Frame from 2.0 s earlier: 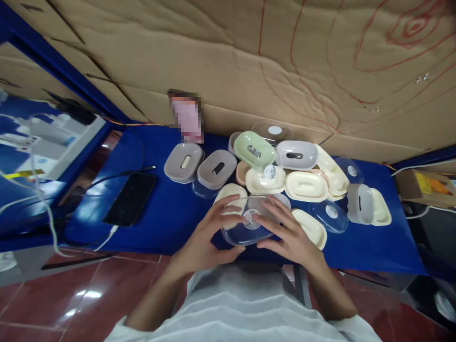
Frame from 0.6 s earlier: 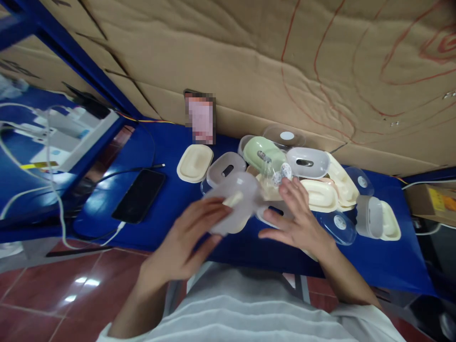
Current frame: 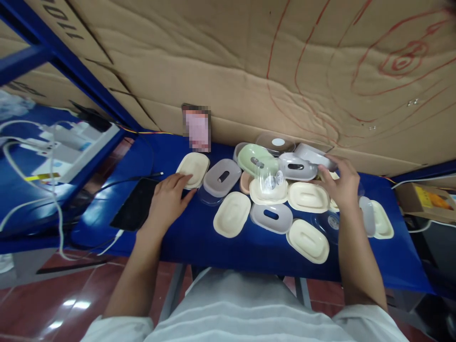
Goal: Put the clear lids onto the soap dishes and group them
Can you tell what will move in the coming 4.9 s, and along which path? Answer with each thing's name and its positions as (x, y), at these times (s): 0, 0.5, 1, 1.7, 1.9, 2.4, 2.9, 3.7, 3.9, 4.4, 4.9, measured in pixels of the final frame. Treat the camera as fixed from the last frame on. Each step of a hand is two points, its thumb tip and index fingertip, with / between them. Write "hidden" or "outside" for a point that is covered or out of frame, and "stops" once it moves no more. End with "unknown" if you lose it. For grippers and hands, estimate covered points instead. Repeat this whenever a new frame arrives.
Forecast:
clear lid with round sticker: (269, 181) (269, 181) (269, 181) (269, 181) (269, 181) (269, 181) (269, 181) (250, 232) (247, 232) (249, 233) (232, 236)
gray slotted soap dish insert: (314, 157) (325, 163) (326, 164) (320, 168) stops
cream soap dish base: (192, 169) (206, 167) (224, 153) (219, 154) stops
cream soap dish base: (232, 214) (232, 214) (232, 214) (223, 228) (234, 240) (251, 233) hidden hidden hidden hidden hidden
gray slotted soap dish insert: (271, 216) (271, 216) (271, 216) (271, 216) (274, 218) (253, 230) (248, 234) (248, 233) (247, 233) (249, 234) (232, 237)
left hand: (195, 188)/(193, 177) (196, 190)/(198, 185) (222, 162)/(223, 155) (217, 254)/(215, 251) (223, 256)/(226, 249) (241, 251)/(252, 237) (238, 253)/(246, 241) (239, 249)/(237, 210) (238, 250)/(241, 213) (237, 250)/(244, 220) (221, 254)/(220, 226)
right hand: (322, 166)/(325, 155) (323, 184)/(335, 164) (324, 187)/(335, 170) (275, 242)/(268, 225) (282, 236)/(271, 227) (267, 254)/(251, 248) (271, 226)/(273, 207) (264, 255)/(258, 232) (258, 257)/(246, 237) (257, 258)/(247, 241) (253, 258)/(244, 241)

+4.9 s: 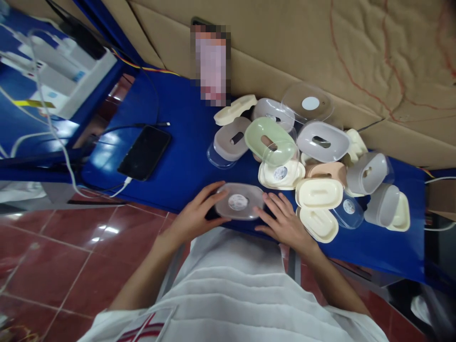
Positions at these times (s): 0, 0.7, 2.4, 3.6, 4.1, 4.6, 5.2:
clear lid with round sticker: (239, 201) (183, 169) stops
gray slotted soap dish insert: (239, 202) (184, 170) stops
green slotted soap dish insert: (270, 142) (270, 142) (270, 142) (270, 142) (270, 142) (270, 142) (267, 152)
cream soap dish base: (319, 193) (319, 193) (250, 204) (259, 207) (260, 206) (254, 204) (250, 208)
clear lid with round sticker: (281, 171) (281, 171) (234, 143) (230, 153) stops
left hand: (226, 215)/(229, 189) (254, 188)/(272, 180) (235, 167)/(240, 146) (252, 221)/(263, 212) (251, 221)/(263, 212) (244, 220)/(256, 208) (241, 223)/(251, 210)
right hand: (257, 224)/(252, 208) (276, 212)/(278, 194) (251, 235)/(240, 227) unknown

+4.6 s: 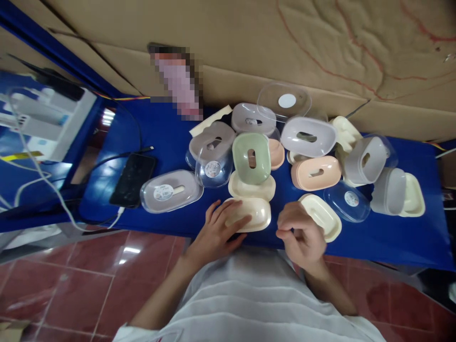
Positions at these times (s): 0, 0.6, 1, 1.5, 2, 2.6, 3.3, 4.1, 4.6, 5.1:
green slotted soap dish insert: (252, 158) (251, 158) (258, 155) (247, 214) (243, 219) (243, 218) (250, 220) stops
cream soap dish base: (248, 214) (241, 221) (237, 221) (239, 235) hidden hidden hidden hidden hidden hidden
clear lid with round sticker: (214, 166) (214, 166) (214, 166) (214, 166) (214, 166) (215, 151) (248, 219) stops
left hand: (241, 232)/(250, 218) (237, 236)/(244, 221) (232, 234)/(240, 219) (234, 235)/(236, 223) (225, 222)/(225, 208) (232, 169)/(213, 147) (238, 239)/(257, 222) (246, 239)/(257, 223) (246, 239)/(256, 223) (248, 238)/(254, 219)
right hand: (277, 228)/(275, 228) (243, 184)/(245, 171) (254, 185)/(249, 170) (266, 238)/(251, 232) (260, 238)/(248, 233) (256, 241)/(249, 234) (260, 237)/(262, 221) (263, 236)/(260, 225) stops

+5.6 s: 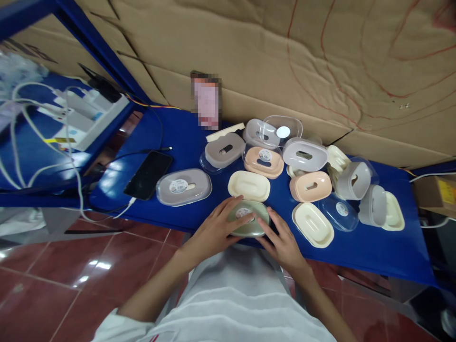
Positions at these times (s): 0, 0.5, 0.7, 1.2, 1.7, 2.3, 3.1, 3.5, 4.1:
green slotted soap dish insert: (248, 219) (247, 219) (237, 218) (183, 139) (184, 143) stops
clear lid with round sticker: (247, 216) (246, 216) (235, 214) (181, 136) stops
cream soap dish base: (249, 185) (249, 185) (249, 185) (249, 185) (249, 185) (243, 196) (248, 200) (249, 203) hidden
peach slotted soap dish insert: (263, 161) (263, 161) (263, 161) (263, 161) (263, 161) (263, 167) (265, 199) (259, 200) (252, 201)
left hand: (239, 233)/(255, 215) (240, 232)/(255, 215) (233, 232)/(239, 213) (193, 148)/(171, 128) (229, 191)/(234, 178) (235, 215)/(242, 209) (238, 213)/(246, 212) (238, 212)/(245, 203) (239, 213)/(239, 210)
right hand: (260, 236)/(258, 219) (260, 236)/(260, 218) (258, 239)/(267, 215) (258, 235)/(255, 215) (260, 231)/(255, 216) (267, 188)/(264, 177) (272, 219)/(266, 212) (263, 223)/(258, 211) (272, 209)/(261, 198)

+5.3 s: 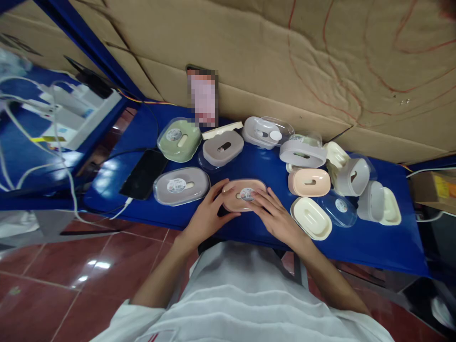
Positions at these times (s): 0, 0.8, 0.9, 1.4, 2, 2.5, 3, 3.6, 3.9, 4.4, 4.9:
cream soap dish base: (222, 129) (222, 129) (222, 129) (222, 129) (222, 129) (222, 129) (222, 129) (222, 129) (222, 129) (223, 137) (261, 201)
peach slotted soap dish insert: (244, 195) (242, 199) (244, 199) (244, 200) (179, 152) (176, 131) stops
clear lid with round sticker: (246, 194) (243, 200) (245, 200) (245, 200) (174, 148) (173, 126) stops
gray slotted soap dish insert: (223, 147) (223, 147) (223, 147) (223, 147) (223, 147) (223, 147) (223, 147) (252, 183) (259, 183) (267, 183) (275, 180)
left hand: (237, 212)/(236, 188) (237, 217)/(234, 192) (237, 217)/(235, 193) (236, 217)/(235, 195) (188, 176)/(151, 158) (190, 150)/(158, 134) (196, 159)/(175, 135) (242, 200)/(249, 197) (243, 187)/(239, 165) (227, 157)/(230, 142) (240, 218)/(253, 209)
right hand: (263, 211)/(243, 203) (258, 215)/(247, 206) (254, 214)/(247, 200) (256, 215)/(243, 208) (262, 208)/(261, 189) (259, 209)/(256, 191) (257, 209)/(252, 194) (262, 205)/(259, 188) (265, 201)/(260, 192) (273, 202)/(270, 191) (280, 201)/(279, 188)

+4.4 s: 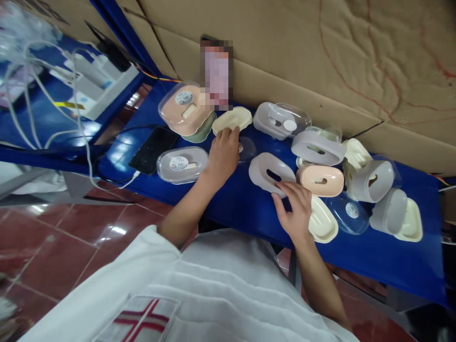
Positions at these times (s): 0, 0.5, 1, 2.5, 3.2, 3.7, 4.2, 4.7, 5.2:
cream soap dish base: (232, 121) (264, 191) hidden hidden hidden hidden hidden hidden hidden
gray slotted soap dish insert: (273, 175) (281, 173) (263, 193) (262, 190) (246, 167) (229, 131) stops
clear lid with round sticker: (240, 150) (240, 150) (240, 150) (262, 187) (246, 164) (229, 127) stops
cream soap dish base: (321, 220) (321, 220) (321, 220) (321, 220) (321, 220) (309, 215) (250, 187) (256, 193) hidden
peach slotted soap dish insert: (321, 180) (321, 180) (321, 180) (321, 180) (321, 180) (321, 180) (318, 179) (273, 187) (262, 188)
left hand: (234, 144)/(240, 128) (240, 207)/(254, 200) (248, 208)/(255, 204) (249, 206)/(257, 198) (242, 182)/(245, 170) (251, 171)/(260, 150) (239, 202)/(249, 197) (247, 202)/(261, 192) (244, 200)/(252, 197)
right hand: (276, 195)/(274, 184) (284, 195)/(285, 181) (263, 216)/(258, 204) (269, 210)/(278, 191) (277, 214)/(286, 198) (289, 222)/(290, 209) (306, 196)/(310, 180) (273, 208)/(265, 198) (264, 208)/(253, 198)

